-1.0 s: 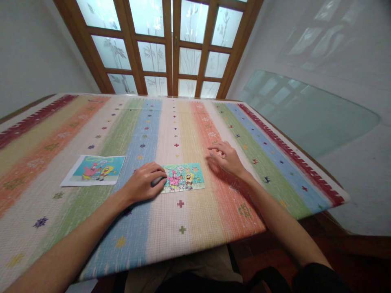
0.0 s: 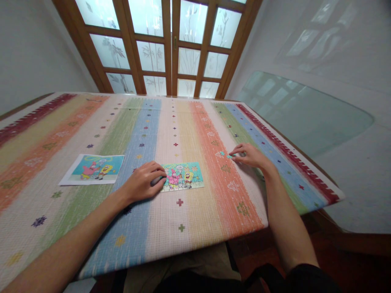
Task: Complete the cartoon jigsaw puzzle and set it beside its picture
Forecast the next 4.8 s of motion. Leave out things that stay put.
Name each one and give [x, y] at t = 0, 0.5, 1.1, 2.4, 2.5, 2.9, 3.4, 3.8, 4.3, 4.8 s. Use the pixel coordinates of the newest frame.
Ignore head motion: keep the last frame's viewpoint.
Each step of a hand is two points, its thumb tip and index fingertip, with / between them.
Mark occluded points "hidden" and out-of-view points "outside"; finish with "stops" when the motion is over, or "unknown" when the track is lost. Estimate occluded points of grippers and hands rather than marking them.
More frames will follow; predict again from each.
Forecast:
turquoise puzzle piece: [230, 157] [223, 154] [199, 159] [165, 168] stops
left hand: [165, 178]/[168, 179] [165, 178]/[168, 180] [165, 178]/[168, 179] [160, 176]/[163, 172] [160, 176]/[163, 172] [163, 176]/[164, 172] [164, 172]/[164, 171] [162, 168]/[165, 165] stops
right hand: [231, 159]/[230, 157] [222, 156]/[222, 153] [198, 161]/[197, 159] [168, 169]/[165, 170] [168, 169]/[165, 170] [167, 167]/[166, 169] [168, 165]/[168, 167] [169, 168]/[169, 170] [170, 166]/[167, 167] [168, 173]/[166, 169]

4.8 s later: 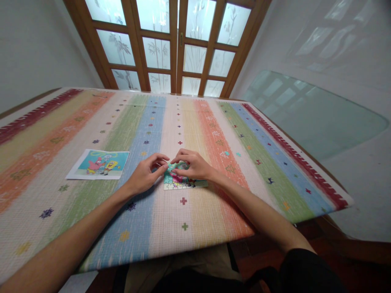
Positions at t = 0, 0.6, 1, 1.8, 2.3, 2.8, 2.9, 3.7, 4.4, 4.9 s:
turquoise puzzle piece: [239, 155] [239, 155] [239, 155] [239, 155] [239, 155] [238, 153] [238, 153] [212, 159] [191, 164] [188, 165]
left hand: [168, 165]/[168, 162] [165, 169]/[168, 169] [167, 172]/[170, 174] [168, 176]/[172, 175] stops
right hand: [172, 171]/[170, 167] [174, 168]/[173, 170] [175, 168]/[170, 169] [224, 143]/[218, 144] [233, 154]/[230, 151] [237, 156]/[235, 155] [237, 156]/[236, 156] [210, 158]/[209, 157] [192, 166]/[188, 168] [192, 166]/[187, 168]

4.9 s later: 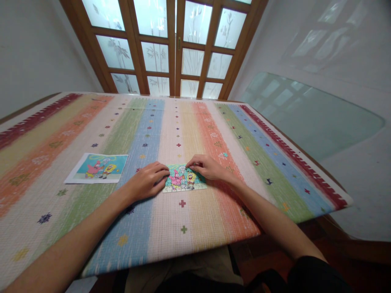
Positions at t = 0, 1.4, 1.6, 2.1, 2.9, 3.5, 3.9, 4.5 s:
turquoise puzzle piece: [186, 167] [194, 170] [193, 170] [193, 169] [192, 170] hidden hidden hidden
turquoise puzzle piece: [225, 155] [225, 155] [225, 155] [225, 155] [225, 155] [225, 154] [217, 159] [199, 166]
left hand: [167, 178]/[172, 177] [167, 179]/[171, 177] [167, 178]/[171, 178] [180, 183]/[187, 177] [188, 190]/[192, 177] [187, 181]/[192, 177] [190, 180]/[191, 178] [197, 173]/[194, 168]
right hand: [191, 168]/[186, 170] [194, 171]/[196, 171] [193, 172]/[194, 173] [195, 171]/[193, 173] [197, 174]/[192, 176] [225, 155]/[221, 154] [215, 158]/[216, 158] [200, 169]/[201, 168]

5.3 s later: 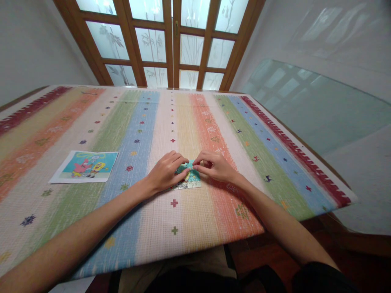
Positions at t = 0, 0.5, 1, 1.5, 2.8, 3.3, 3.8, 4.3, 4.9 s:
turquoise puzzle piece: [190, 164] [190, 164] [197, 164] [198, 166] [198, 165] [197, 164] [195, 166] stops
left hand: [189, 168]/[188, 166] [186, 171]/[187, 166] [184, 178]/[186, 177] [185, 179]/[186, 179] [185, 179]/[186, 179] [185, 179]/[186, 178] [185, 179]/[186, 178] [185, 179]/[191, 173] [183, 179]/[193, 173]
right hand: [194, 167]/[194, 168] [195, 166]/[195, 168] [201, 164]/[201, 167] [202, 165]/[202, 167] [201, 165]/[201, 167] [200, 164]/[199, 166] [198, 166]/[197, 168] stops

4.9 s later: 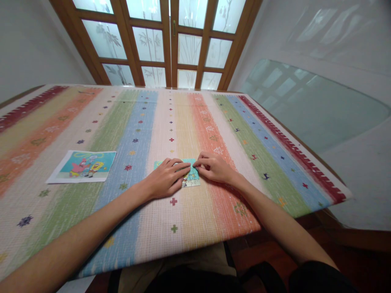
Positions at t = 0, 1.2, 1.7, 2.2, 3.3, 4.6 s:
right hand: [197, 167]/[193, 170] [193, 165]/[193, 166] [192, 165]/[191, 165] [194, 162]/[189, 163] [199, 165]/[196, 167] [197, 167]/[192, 168]

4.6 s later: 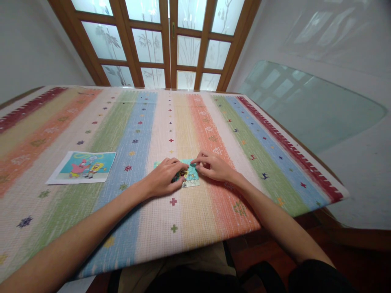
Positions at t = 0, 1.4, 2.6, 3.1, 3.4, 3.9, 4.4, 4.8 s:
printed cartoon picture: [83, 168] [83, 168] [83, 168] [91, 168] [108, 164] [163, 141] [178, 143] [178, 146]
left hand: [183, 179]/[188, 173] [164, 185]/[165, 159] [141, 161]/[140, 142] [76, 165]/[73, 172] [85, 162]/[81, 164] [146, 138]/[139, 140] [163, 141]/[160, 142] [161, 144]/[162, 142]
right hand: [197, 167]/[191, 168] [197, 183]/[193, 160] [200, 176]/[198, 152] [201, 165]/[196, 154] [199, 162]/[195, 158] [186, 144]/[184, 145] [191, 142]/[196, 147] [190, 146]/[191, 141]

